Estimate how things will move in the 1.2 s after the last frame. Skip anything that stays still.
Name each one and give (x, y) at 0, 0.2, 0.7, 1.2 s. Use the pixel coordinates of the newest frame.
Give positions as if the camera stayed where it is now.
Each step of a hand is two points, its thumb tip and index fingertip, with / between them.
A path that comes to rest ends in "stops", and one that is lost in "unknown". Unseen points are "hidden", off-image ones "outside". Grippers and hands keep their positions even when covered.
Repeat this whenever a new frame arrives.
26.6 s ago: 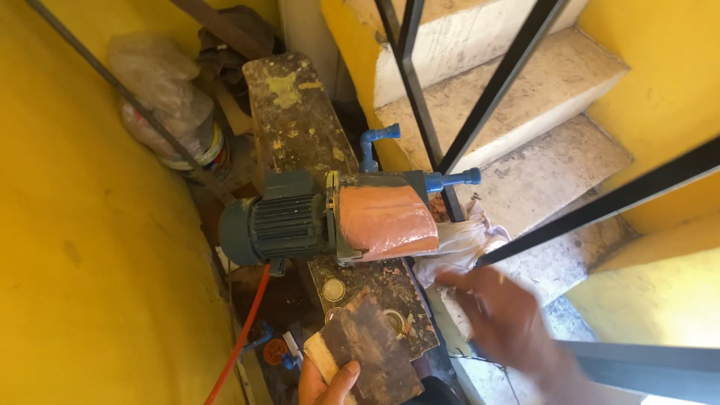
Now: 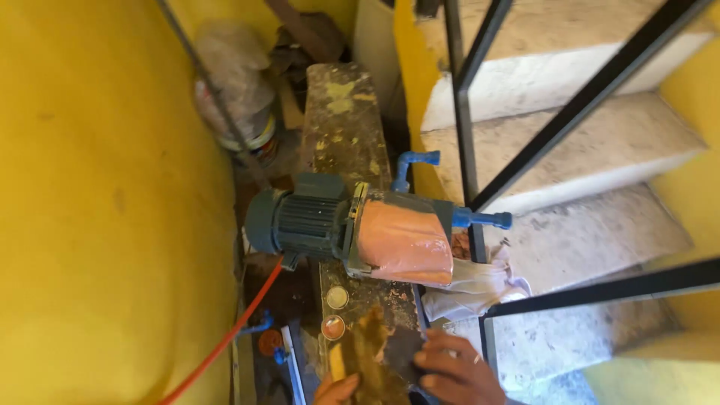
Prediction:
dark metal putty scraper: (404, 351) (404, 357) (441, 361) (404, 353)
stained wooden mixing board: (369, 362) (370, 364) (319, 337) (336, 354)
left hand: (351, 375)/(362, 343) (349, 370)/(359, 344) (306, 352)/(295, 313) (325, 368)/(310, 325)
right hand: (431, 390)/(432, 375) (409, 401)/(406, 385) (453, 397)/(449, 375) (406, 386)/(394, 369)

